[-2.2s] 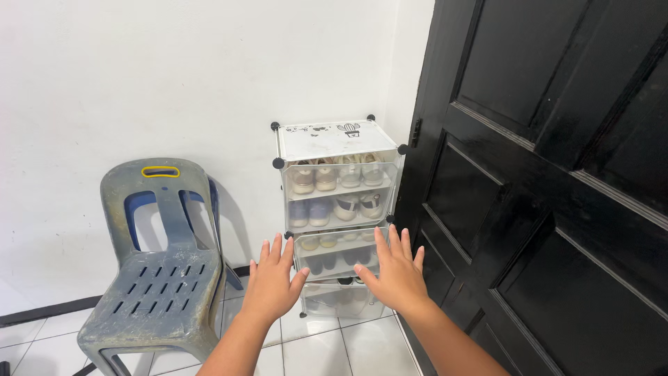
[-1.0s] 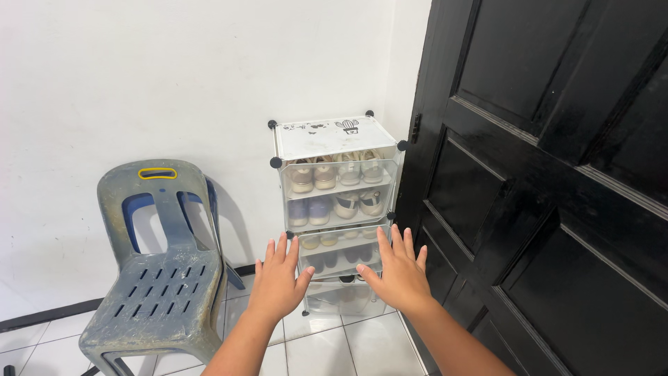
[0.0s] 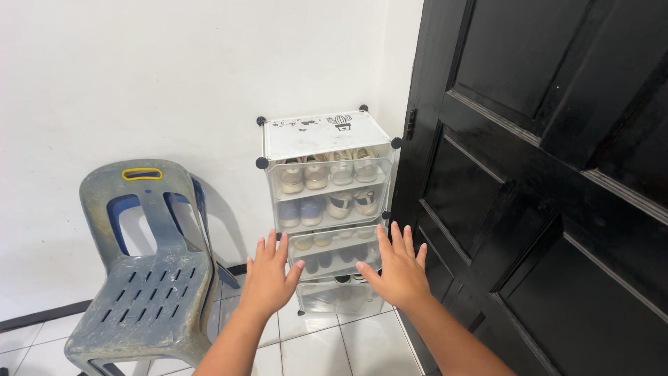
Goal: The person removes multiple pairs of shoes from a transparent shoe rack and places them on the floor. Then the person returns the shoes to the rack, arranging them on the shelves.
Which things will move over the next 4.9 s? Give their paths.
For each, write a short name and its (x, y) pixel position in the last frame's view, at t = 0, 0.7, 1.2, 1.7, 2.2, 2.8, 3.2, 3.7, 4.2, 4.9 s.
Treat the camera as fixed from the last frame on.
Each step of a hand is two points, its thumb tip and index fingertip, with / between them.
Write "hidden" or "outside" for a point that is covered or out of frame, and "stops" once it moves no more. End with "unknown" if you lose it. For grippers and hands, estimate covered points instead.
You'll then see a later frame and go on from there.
translucent rack door: (329, 193) (329, 193) (329, 193) (329, 193) (329, 193) (330, 205) (330, 211) (324, 226) (299, 241) (246, 251)
left hand: (302, 264)/(284, 234) (282, 245)/(268, 225) (262, 243)/(252, 234) (265, 266)/(260, 262) (270, 256)/(267, 257) (270, 261)/(265, 261) (268, 265)/(264, 264) (290, 215)/(272, 202) (337, 212)/(339, 197) (284, 264)/(287, 250)
right hand: (360, 266)/(382, 226) (358, 238)/(374, 206) (364, 215)/(379, 204) (380, 202)/(396, 200) (396, 195)/(398, 195) (395, 205)/(395, 204) (393, 206)/(394, 203) (398, 247)/(396, 246) (353, 303)/(352, 287) (332, 232)/(328, 218)

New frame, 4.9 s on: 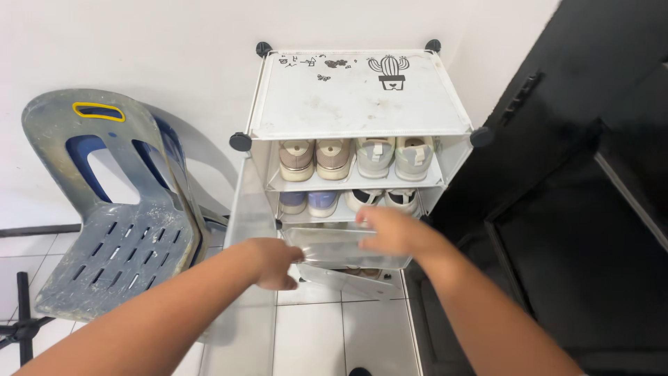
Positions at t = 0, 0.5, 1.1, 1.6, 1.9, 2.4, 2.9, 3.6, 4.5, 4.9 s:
translucent rack door: (245, 245) (222, 258) stops
white and pale green sneaker: (375, 157) (375, 157) (385, 149) (341, 261) (322, 320) (328, 332) (280, 324) (267, 322) stops
white and pale green sneaker: (413, 157) (421, 148) (430, 147) (389, 262) (363, 320) (361, 332) (305, 314) (287, 317) stops
pinkish-brown sneaker: (296, 159) (296, 159) (296, 159) (296, 159) (296, 159) (296, 159) hidden hidden (307, 140) (311, 162)
pinkish-brown sneaker: (333, 158) (333, 158) (333, 158) (333, 158) (333, 158) (333, 158) hidden hidden (337, 138) (352, 157)
left hand: (290, 287)/(298, 257) (370, 183)/(370, 154) (397, 178)/(392, 153) (360, 299)/(356, 276) (335, 359)/(337, 328) (338, 373)/(337, 353) (296, 354)/(291, 347) (308, 339)/(299, 326) (309, 145)/(308, 118) (326, 186)/(316, 169)
right hand: (362, 247)/(359, 221) (392, 166)/(386, 141) (401, 179)/(396, 155) (367, 301)/(370, 277) (347, 359)/(344, 329) (349, 361)/(339, 348) (306, 340)/(303, 335) (311, 327)/(303, 320) (334, 152)/(339, 120) (365, 187)/(369, 165)

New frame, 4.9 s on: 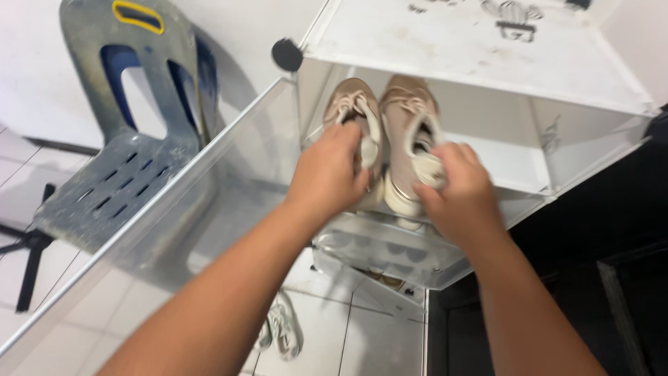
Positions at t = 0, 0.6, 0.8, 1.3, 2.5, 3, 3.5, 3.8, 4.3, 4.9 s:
translucent rack door: (391, 251) (391, 251) (391, 251) (391, 251) (391, 251) (391, 251) (389, 249) (375, 268) (290, 327) (267, 258)
pinkish-brown sneaker: (353, 131) (233, 345) (188, 345) (199, 363) stops
pinkish-brown sneaker: (409, 141) (301, 325) (254, 332) (233, 354) (227, 359) stops
left hand: (364, 169)/(358, 141) outside/(226, 336) outside/(184, 335) outside/(205, 358) (294, 328)/(292, 293) (385, 267)/(383, 225) (424, 251)/(421, 215) (408, 276)/(405, 252) (289, 323)/(307, 297) (256, 289)/(270, 276)
right hand: (416, 185)/(431, 156) outside/(315, 345) outside/(263, 353) outside/(233, 365) (300, 333)/(304, 301) (393, 269)/(405, 232) (449, 272)/(460, 236) (442, 307)/(431, 297) (325, 368)/(334, 344) (400, 273)/(414, 248)

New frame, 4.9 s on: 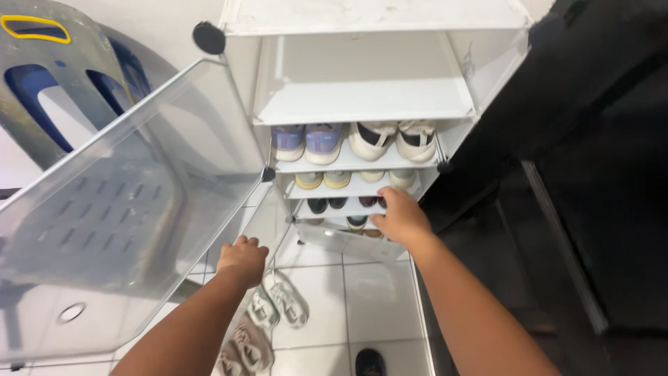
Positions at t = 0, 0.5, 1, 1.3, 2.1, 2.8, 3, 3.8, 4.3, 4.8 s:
translucent rack door: (256, 240) (229, 286) stops
off-white sneaker with black heel: (372, 140) (380, 149) (386, 151) (337, 248) outside outside outside outside stops
off-white sneaker with black heel: (416, 141) (412, 151) (431, 155) (391, 247) outside outside outside outside stops
left hand: (254, 269)/(264, 255) (387, 143)/(383, 136) (391, 195)/(385, 180) (361, 279)/(355, 263) outside outside outside outside (292, 317)/(283, 276) (312, 180)/(297, 146)
right hand: (373, 217)/(380, 194) (413, 157)/(416, 145) (420, 195)/(422, 179) (390, 282)/(389, 263) outside outside outside outside/(220, 361) (312, 295)/(312, 260) (342, 183)/(343, 146)

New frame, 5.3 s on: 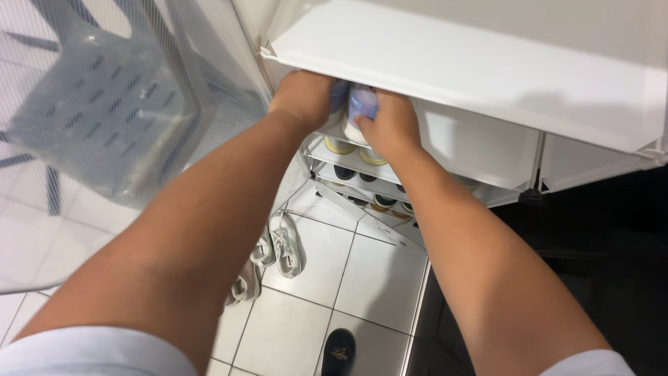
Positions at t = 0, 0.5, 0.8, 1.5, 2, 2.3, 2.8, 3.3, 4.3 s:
lavender sneaker: (332, 99) (290, 145) (215, 283) outside outside outside stops
lavender sneaker: (362, 110) (355, 160) (252, 307) outside (118, 373) outside stops
left hand: (324, 100)/(330, 80) (297, 217)/(292, 191) (235, 335)/(228, 310) outside outside outside outside/(153, 356) (268, 295)/(269, 257) (344, 154)/(344, 142)
right hand: (357, 119)/(368, 84) (337, 225)/(346, 198) (267, 343)/(273, 317) outside outside outside (193, 366)/(185, 332) (300, 278)/(310, 241) (369, 173)/(377, 158)

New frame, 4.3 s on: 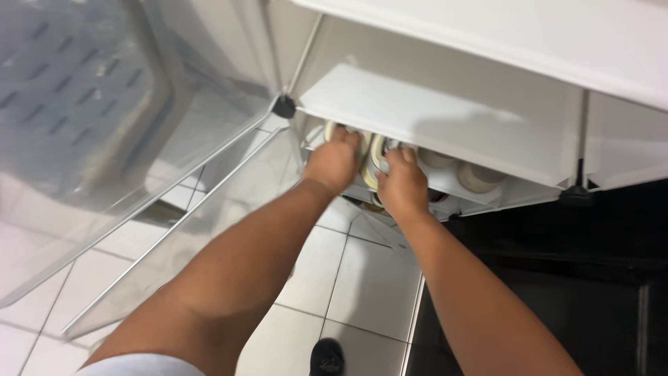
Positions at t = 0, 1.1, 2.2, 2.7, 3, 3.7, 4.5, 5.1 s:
cream and grey sneaker with yellow sole: (344, 146) outside (86, 271) (95, 254) stops
cream and grey sneaker with yellow sole: (382, 162) outside (111, 255) (122, 239) stops
cream sneaker with dark lining: (436, 159) (436, 159) (436, 159) (436, 159) (436, 159) (436, 159) (436, 159) (417, 185)
cream sneaker with dark lining: (481, 176) (481, 176) (481, 176) (481, 176) (481, 176) (481, 176) (481, 176) (445, 207)
left hand: (352, 155)/(352, 143) outside (97, 295)/(91, 282) (92, 294)/(78, 270) (14, 334)/outside outside (349, 274)/(357, 224) (403, 191)/(402, 178)
right hand: (378, 175)/(388, 160) outside (117, 283)/(113, 274) (120, 287)/(105, 262) (55, 303)/(32, 271) outside/(44, 322) (380, 254)/(417, 216) (445, 212)/(450, 200)

